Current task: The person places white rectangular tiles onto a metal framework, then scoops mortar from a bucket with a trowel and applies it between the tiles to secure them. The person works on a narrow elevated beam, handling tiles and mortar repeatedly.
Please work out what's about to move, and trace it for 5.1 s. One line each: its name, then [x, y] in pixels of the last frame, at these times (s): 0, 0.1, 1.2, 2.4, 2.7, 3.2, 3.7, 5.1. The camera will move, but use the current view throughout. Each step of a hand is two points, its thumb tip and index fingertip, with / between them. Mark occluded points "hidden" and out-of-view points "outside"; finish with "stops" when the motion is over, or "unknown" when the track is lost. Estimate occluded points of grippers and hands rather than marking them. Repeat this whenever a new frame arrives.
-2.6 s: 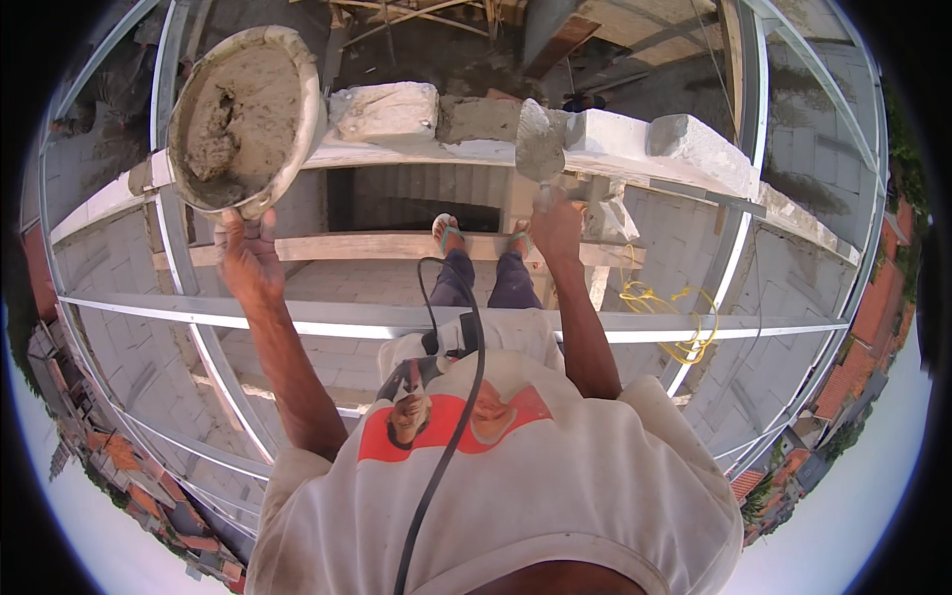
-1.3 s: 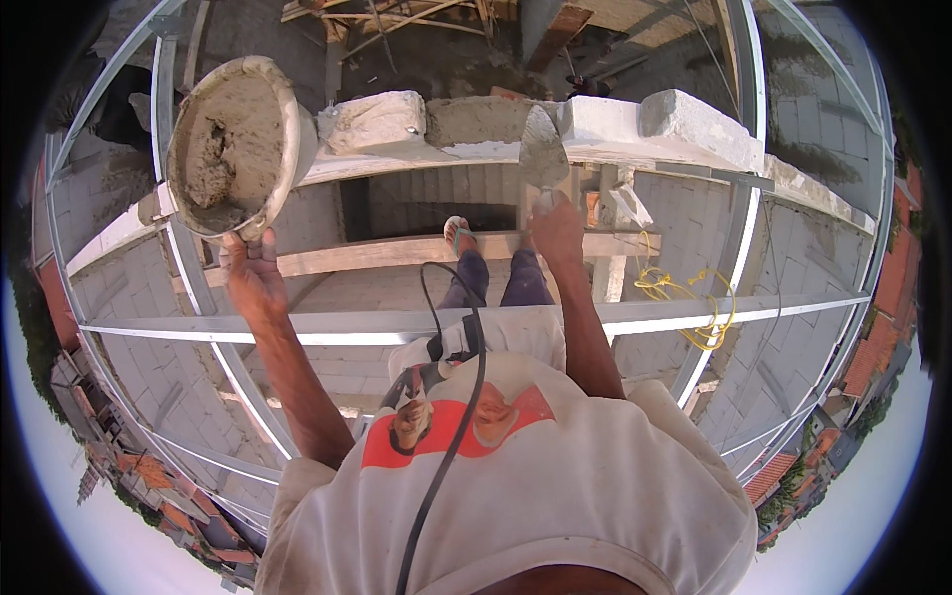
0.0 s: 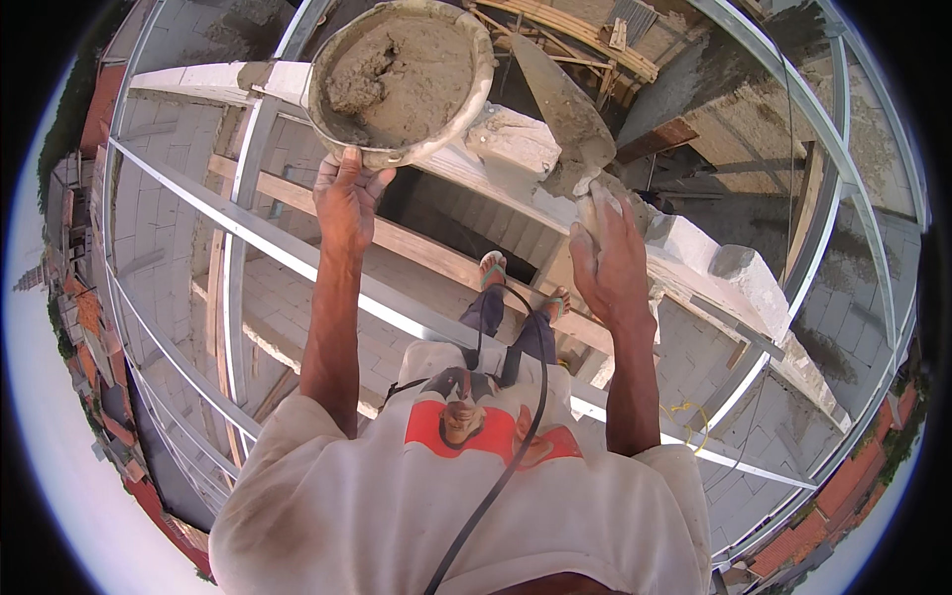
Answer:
trowel with wooden handle: [577, 137] [542, 108] [426, 98] stops
short white block: [748, 286] [748, 286] [735, 259] [589, 175] [585, 172] [600, 180] [599, 182] [589, 180]
left hand: [348, 152]/[355, 146] [346, 153]/[353, 146] [341, 154]/[346, 146] [345, 153]/[351, 150] [344, 151]/[349, 147] [344, 152]/[349, 146] [341, 154]/[346, 146] [376, 187]/[382, 187]
right hand: [582, 222]/[591, 194] [555, 171]/[556, 138] [745, 298]/[766, 250] [613, 202]/[607, 153] [605, 207]/[607, 150] [636, 224]/[626, 168] [635, 225]/[629, 172] [605, 217]/[611, 158]

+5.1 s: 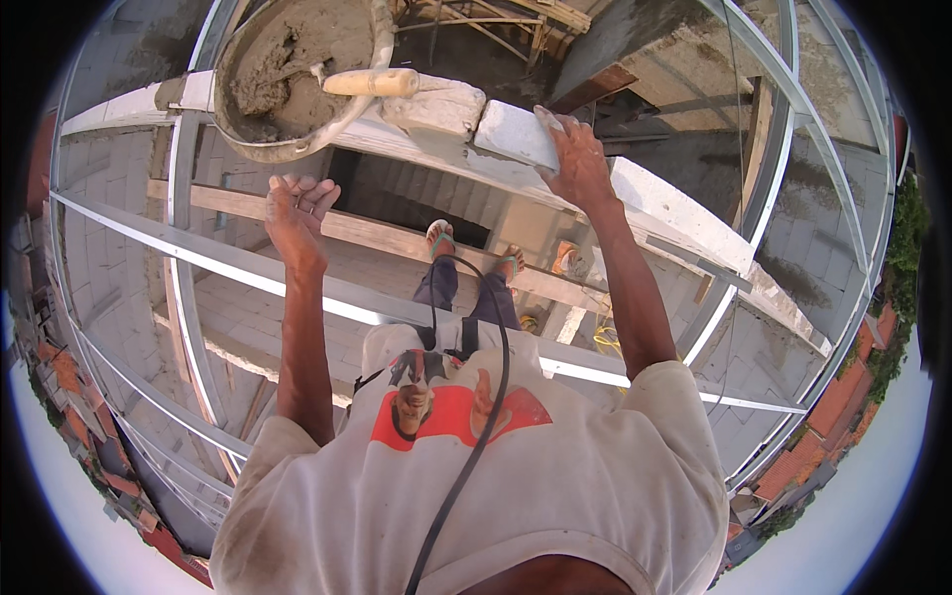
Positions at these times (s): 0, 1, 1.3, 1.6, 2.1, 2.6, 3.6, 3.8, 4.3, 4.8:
left hand: [296, 177]/[304, 175] [488, 150]/[508, 102] [483, 151]/[506, 101] [481, 153]/[505, 103] [482, 157]/[506, 106] [476, 154]/[497, 105] [593, 197]/[619, 150] [593, 191]/[616, 151] [585, 184]/[610, 145] [580, 184]/[607, 144]
right hand: [542, 171]/[542, 110] [522, 103]/[515, 117] [535, 100]/[523, 120] [539, 88]/[530, 115] [535, 90]/[530, 117] [538, 83]/[517, 101] [680, 234]/[691, 193] [676, 234]/[690, 194] [679, 228]/[684, 191] [670, 231]/[682, 190]

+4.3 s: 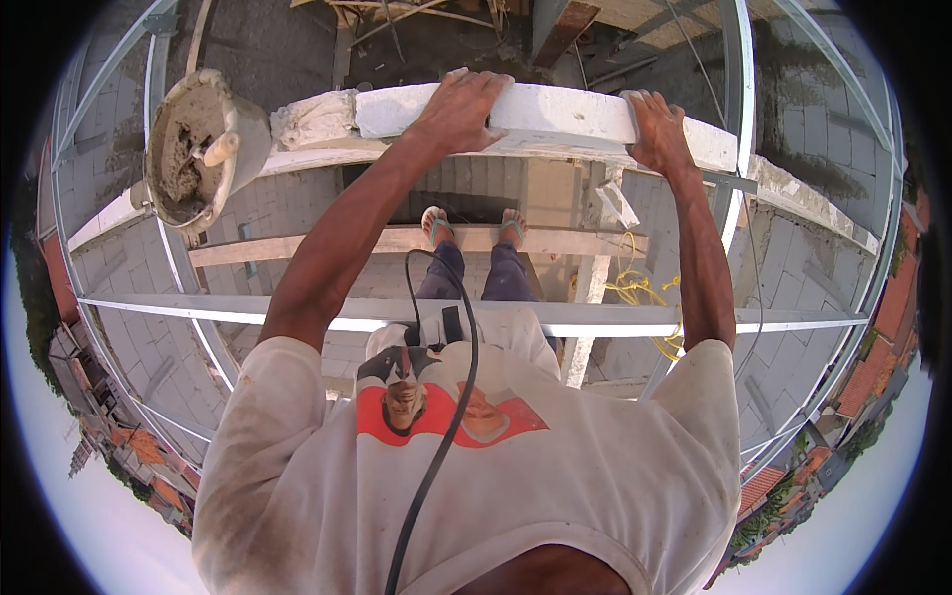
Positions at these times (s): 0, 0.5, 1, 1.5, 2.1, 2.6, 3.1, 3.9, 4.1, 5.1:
trowel with wooden handle: [204, 153] [204, 153] [204, 153] [199, 156] [166, 106] [172, 125] [206, 157] [348, 83] [500, 86] [499, 148]
left hand: [501, 130]/[509, 80] [495, 132]/[504, 79] [412, 184]/[387, 135] [215, 237]/[228, 222] [217, 214]/[225, 204] [220, 214]/[226, 204] [220, 212]/[226, 203] [213, 218]/[218, 209] [210, 221]/[213, 207] [205, 226]/[210, 209]
right hand: [641, 140]/[630, 96] [632, 146]/[627, 96] [614, 150]/[615, 79] [211, 157]/[205, 140] [168, 99]/[172, 82] [188, 115]/[187, 108] [203, 158]/[208, 137] [379, 90]/[400, 79] [545, 114]/[554, 103] [519, 167]/[500, 191]

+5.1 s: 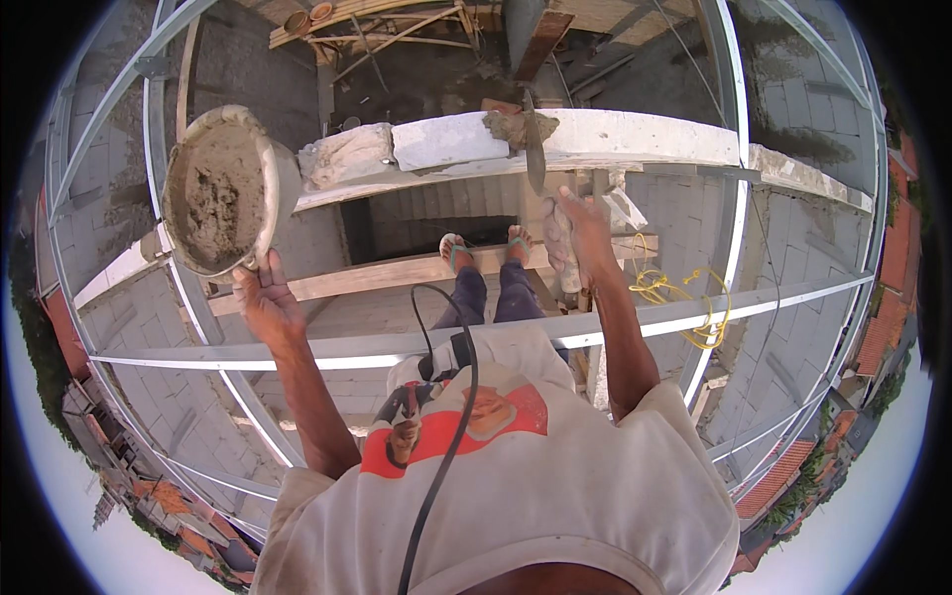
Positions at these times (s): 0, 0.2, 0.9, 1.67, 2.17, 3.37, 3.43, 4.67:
mortar bucket: [229, 190] [230, 187] [229, 188] [230, 188] [229, 189] [211, 203] [211, 203] [206, 210]
trowel with wooden handle: [538, 171] [528, 178] [527, 173] [526, 182] [544, 175] [455, 92] [395, 90] [257, 175]
left hand: [238, 272]/[240, 254] [238, 271]/[240, 253] [238, 272]/[241, 254] [238, 272]/[240, 255] [239, 273]/[241, 255] [248, 267]/[248, 253] [251, 261]/[254, 246] [253, 256]/[258, 245]
right hand: [562, 188]/[545, 213] [550, 187]/[536, 211] [554, 188]/[535, 213] [550, 192]/[536, 219] [568, 188]/[551, 212] [495, 159]/[498, 151] [451, 149]/[459, 125] [282, 150]/[289, 132]

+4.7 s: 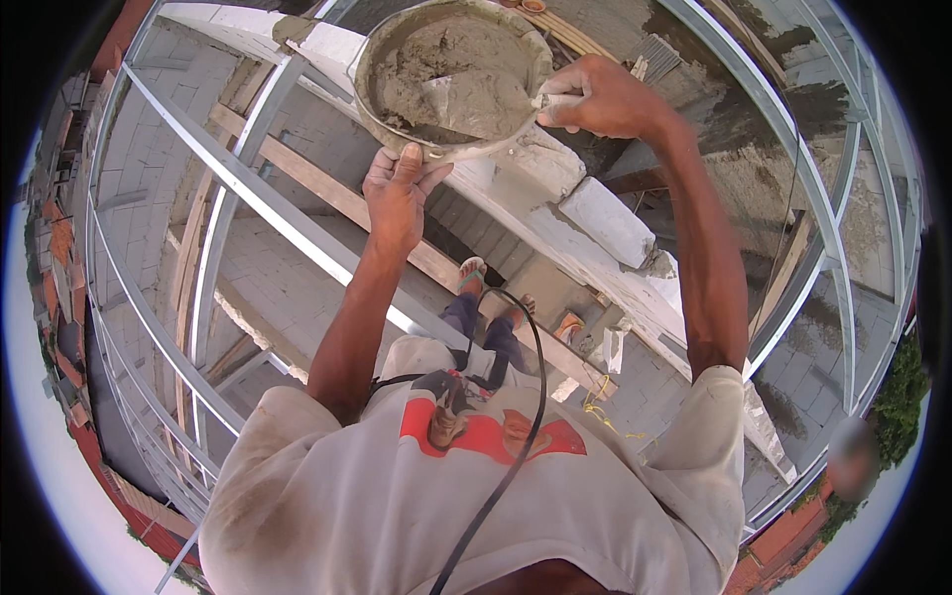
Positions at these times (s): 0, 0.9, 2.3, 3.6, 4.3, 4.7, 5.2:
trowel with wooden handle: [503, 104] [677, 287] [650, 284] [603, 341] [649, 309] [658, 315] [656, 307]
left hand: [409, 146]/[416, 142] [380, 145]/[383, 128] stops
right hand: [549, 117]/[557, 109] [672, 323]/[659, 324] [655, 309]/[635, 311] [601, 346]/[608, 340] [646, 351]/[648, 344] [659, 364]/[662, 355] [659, 354]/[662, 345]

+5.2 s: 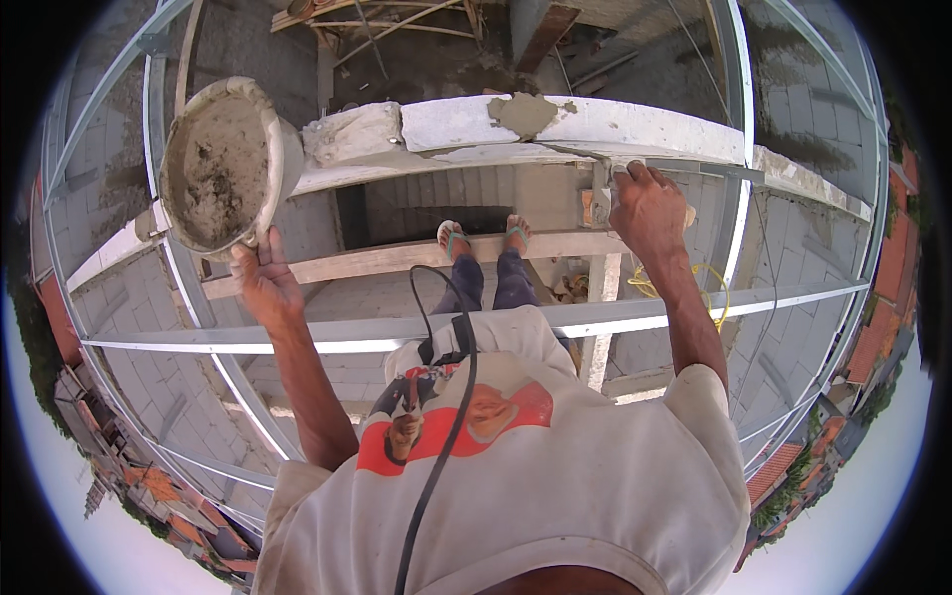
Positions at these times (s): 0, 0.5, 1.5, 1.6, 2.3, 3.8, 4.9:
mortar bucket: [229, 167] [227, 170] [215, 169] [222, 172] [565, 116] [625, 110] [597, 113]
trowel with wooden handle: [586, 156] [587, 159] [252, 63] [264, 62] [729, 126] [736, 274] [725, 280]
left hand: [237, 250]/[236, 232] [243, 253]/[242, 235] [202, 237]/[200, 218] [199, 234]/[197, 215] [464, 133]/[452, 99] [580, 103]/[572, 77] [565, 101]/[548, 82]
right hand: [626, 199]/[623, 188] [600, 221]/[611, 213] [265, 143]/[273, 116] [269, 145]/[277, 118] [656, 172]/[676, 149] [719, 297]/[733, 294] [711, 309]/[724, 299]

